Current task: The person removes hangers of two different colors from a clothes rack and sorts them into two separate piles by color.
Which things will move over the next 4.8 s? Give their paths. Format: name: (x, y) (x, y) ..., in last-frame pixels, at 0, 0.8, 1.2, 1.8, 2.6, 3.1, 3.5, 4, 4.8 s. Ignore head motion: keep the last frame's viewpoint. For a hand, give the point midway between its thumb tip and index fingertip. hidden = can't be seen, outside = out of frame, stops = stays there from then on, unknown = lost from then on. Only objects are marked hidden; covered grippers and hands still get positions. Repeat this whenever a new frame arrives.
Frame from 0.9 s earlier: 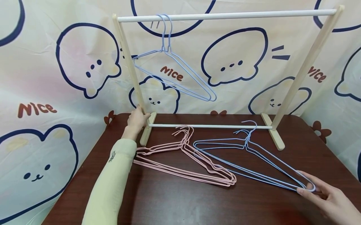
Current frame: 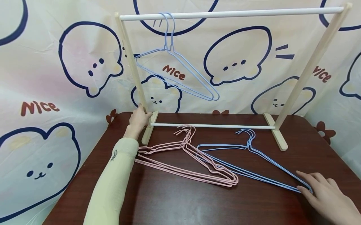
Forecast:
blue wire hanger: (177, 68) (177, 68) (177, 68) (177, 68) (175, 68) (178, 69) (187, 61) (210, 64) (242, 89)
right hand: (292, 180) (261, 151) (239, 129) (219, 105) (203, 93) (208, 91) (218, 88) (241, 92) (281, 121)

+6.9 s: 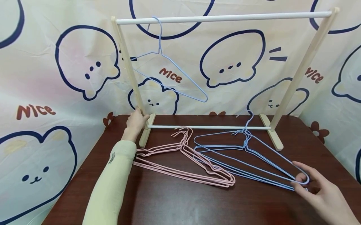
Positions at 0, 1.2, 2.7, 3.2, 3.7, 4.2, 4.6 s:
blue wire hanger: (251, 150) (250, 158) (246, 160) stops
right hand: (289, 172) (293, 181) (248, 130) (225, 112) (203, 100) (193, 90) (196, 88)

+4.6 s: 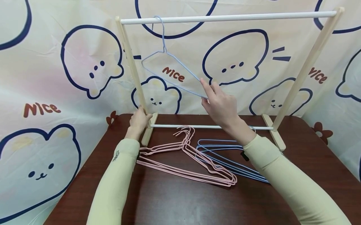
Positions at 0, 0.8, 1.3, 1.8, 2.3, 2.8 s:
blue wire hanger: (172, 71) (195, 60) (211, 76) (233, 100) (251, 123) (256, 146)
right hand: (199, 88) (226, 91) (246, 109) (267, 128) (287, 153) (293, 169)

